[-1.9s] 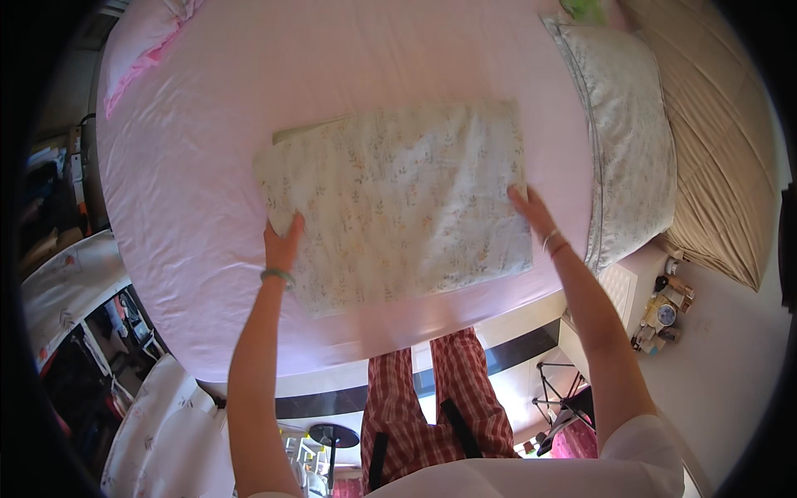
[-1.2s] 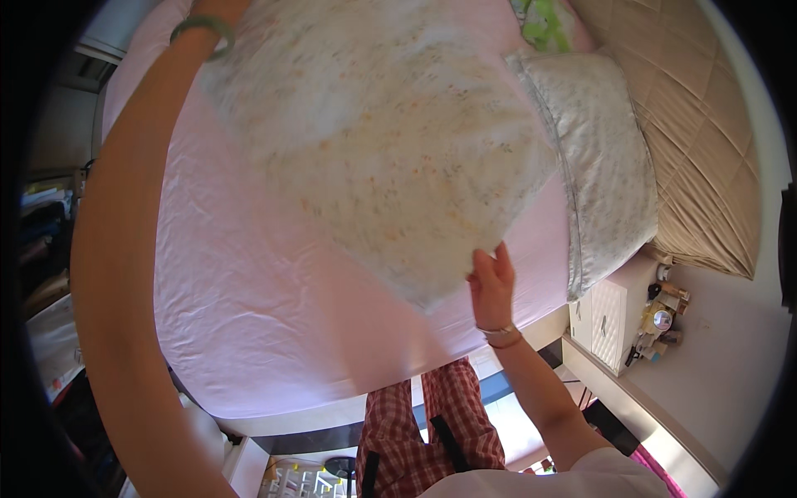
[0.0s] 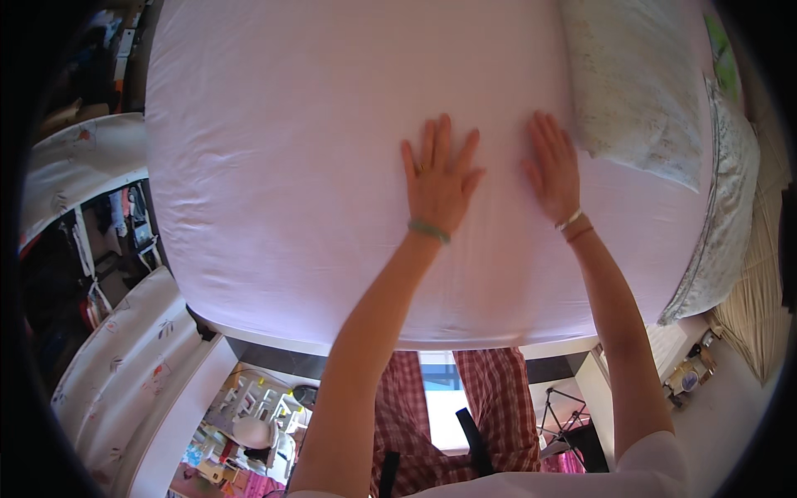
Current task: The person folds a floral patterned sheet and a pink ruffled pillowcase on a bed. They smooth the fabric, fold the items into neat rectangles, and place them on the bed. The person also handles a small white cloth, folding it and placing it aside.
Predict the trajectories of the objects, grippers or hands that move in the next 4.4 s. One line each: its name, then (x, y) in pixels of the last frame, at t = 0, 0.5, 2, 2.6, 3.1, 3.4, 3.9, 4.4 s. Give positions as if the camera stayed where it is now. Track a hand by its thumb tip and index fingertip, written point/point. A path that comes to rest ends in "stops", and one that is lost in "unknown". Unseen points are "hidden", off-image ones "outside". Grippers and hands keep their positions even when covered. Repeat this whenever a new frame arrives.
left hand: (472, 175)/(467, 139) (201, 295)/(191, 294) (195, 199)/(188, 177) (186, 243)/(181, 219) (198, 108)/(204, 86) (152, 173)/(160, 154) (237, 7)/outside (141, 101)/(154, 88)
right hand: (517, 168)/(524, 128) (270, 344)/(255, 323) (217, 204)/(211, 174) (218, 282)/(215, 261) (213, 138)/(226, 112) (154, 225)/(158, 211) (285, 33)/(310, 9) (135, 124)/(142, 107)

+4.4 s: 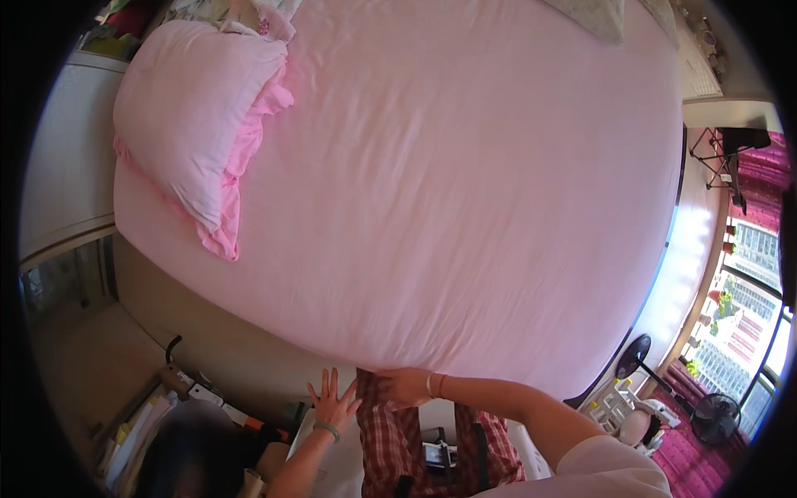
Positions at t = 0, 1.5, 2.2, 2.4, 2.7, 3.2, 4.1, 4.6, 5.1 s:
pink ruffled pillow: (199, 118) (229, 189) (238, 191) (222, 192) (195, 186) (180, 189) (176, 182) stops
pink and white floral quilt: (268, 17) (268, 17) (268, 17) (268, 17) (268, 17) (268, 17) (216, 20) (234, 68) (198, 80)
left hand: (355, 396)/(352, 375) (143, 234)/(164, 231) (151, 202)/(158, 201) (155, 194)/(169, 197) (123, 189)/(137, 194) (157, 188)/(152, 163) (151, 89)/(163, 76) (135, 185)/(149, 173) (167, 282)/(185, 282)
right hand: (391, 407)/(372, 393) (322, 279)/(328, 265) (419, 207)/(428, 217) (387, 190)/(386, 214) (365, 183)/(363, 204) (266, 125)/(276, 122) (154, 311)/(161, 312) (302, 403)/(313, 400) (155, 287)/(179, 278)

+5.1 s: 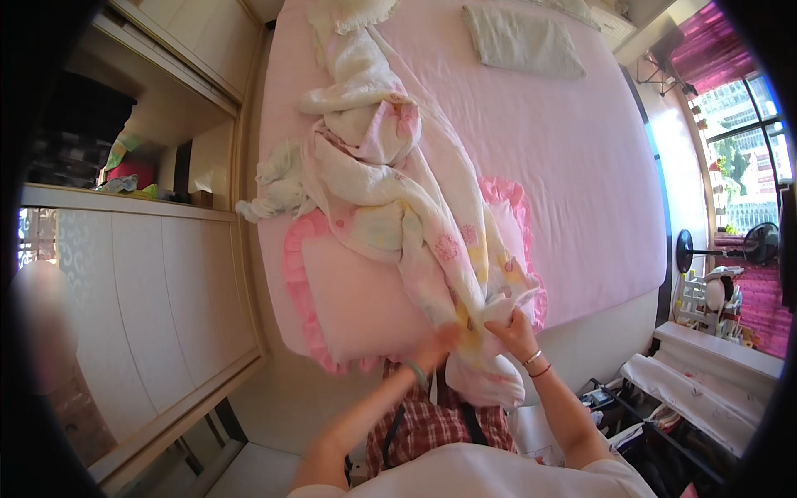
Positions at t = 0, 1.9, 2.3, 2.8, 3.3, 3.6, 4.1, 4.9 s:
pink and white floral quilt: (411, 199) (451, 254) (464, 253) (455, 272) (490, 324) (525, 362) (551, 375) (572, 409)
left hand: (456, 338)/(462, 334) (439, 345)/(441, 318) (440, 367)/(431, 334) (424, 358)/(432, 342) (466, 374)/(464, 358) (447, 347)/(462, 327) (388, 273)/(402, 262) (460, 170)/(487, 174)
right hand: (493, 323)/(501, 310) (478, 357)/(479, 339) (516, 344)/(510, 333) (468, 392)/(475, 362) (556, 444)/(558, 440) outside unknown

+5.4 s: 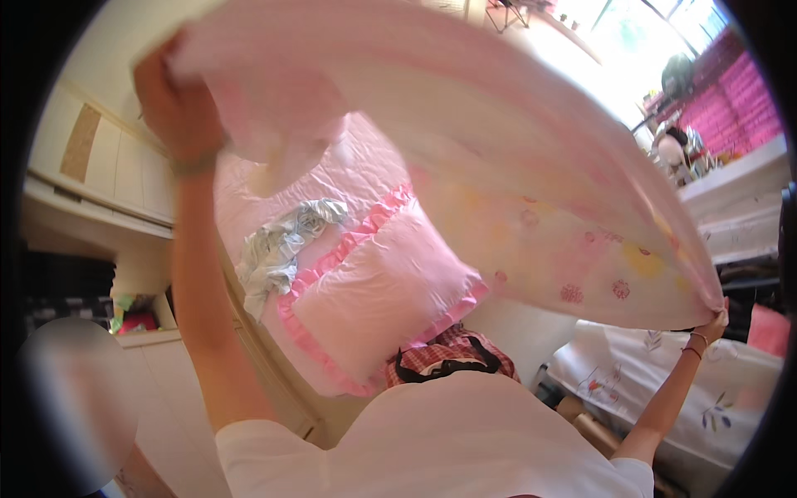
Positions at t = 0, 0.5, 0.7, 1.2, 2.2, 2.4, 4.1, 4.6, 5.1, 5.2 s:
pink and white floral quilt: (498, 162) (428, 271) (410, 264) (339, 257) (323, 270) (331, 266) (511, 120) (595, 55) (648, 16) (604, 58)
left hand: (202, 77)/(203, 44) (389, 376)/(404, 355) (410, 379)/(415, 364) (416, 385)/(406, 377) (202, 395)/(202, 386) (232, 391)/(237, 387) outside unknown
right hand: (723, 308)/(724, 296) (754, 214)/(753, 209) (732, 121)/(732, 120) outside (420, 296)/(424, 302) (448, 235)/(452, 241) unknown

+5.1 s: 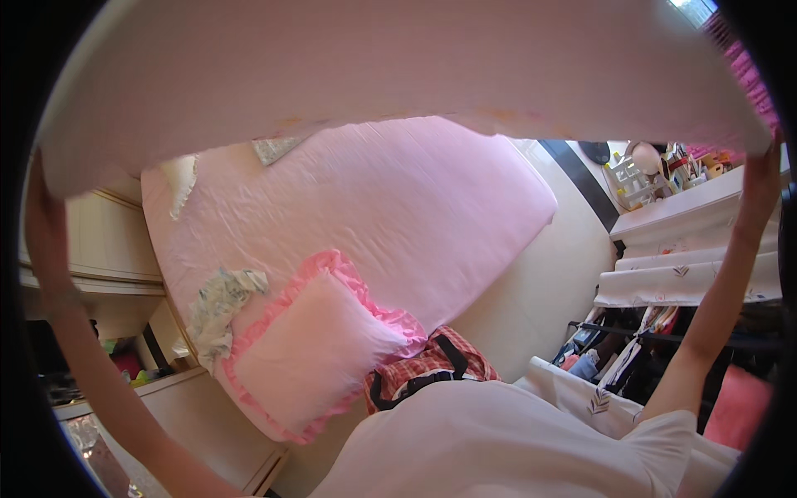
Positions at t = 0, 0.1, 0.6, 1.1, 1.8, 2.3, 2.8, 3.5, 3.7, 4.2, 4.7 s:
pink and white floral quilt: (398, 68) (415, 178) (423, 283) (426, 225) (433, 219) (418, 219) (430, 203) (427, 205) (415, 222) (379, 204) (361, 214)

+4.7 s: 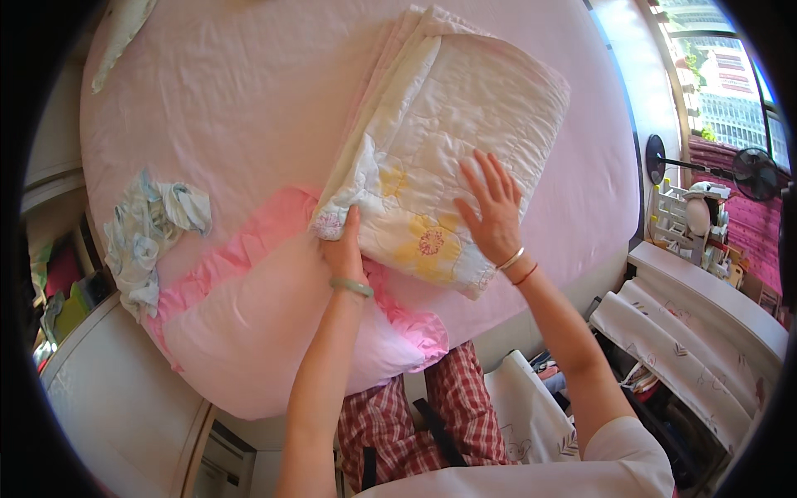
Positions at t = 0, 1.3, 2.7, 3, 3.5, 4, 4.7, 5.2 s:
pink and white floral quilt: (442, 149) (463, 248) (435, 412) (312, 466) (232, 466) (177, 441) (105, 338) (76, 217)
left hand: (352, 210)/(335, 204) (324, 207)/(317, 209) (344, 415)/(346, 384) (246, 460)/(248, 440) (207, 456)/(210, 441) (158, 432)/(165, 423) (84, 334)/(95, 324) (60, 222)/(72, 215)
right hand: (459, 203)/(464, 164) (568, 161)/(560, 168) (623, 331)/(614, 324) (491, 424)/(494, 413) (296, 476)/(298, 450) (206, 443)/(213, 430) (140, 338)/(147, 324) (104, 220)/(118, 206)

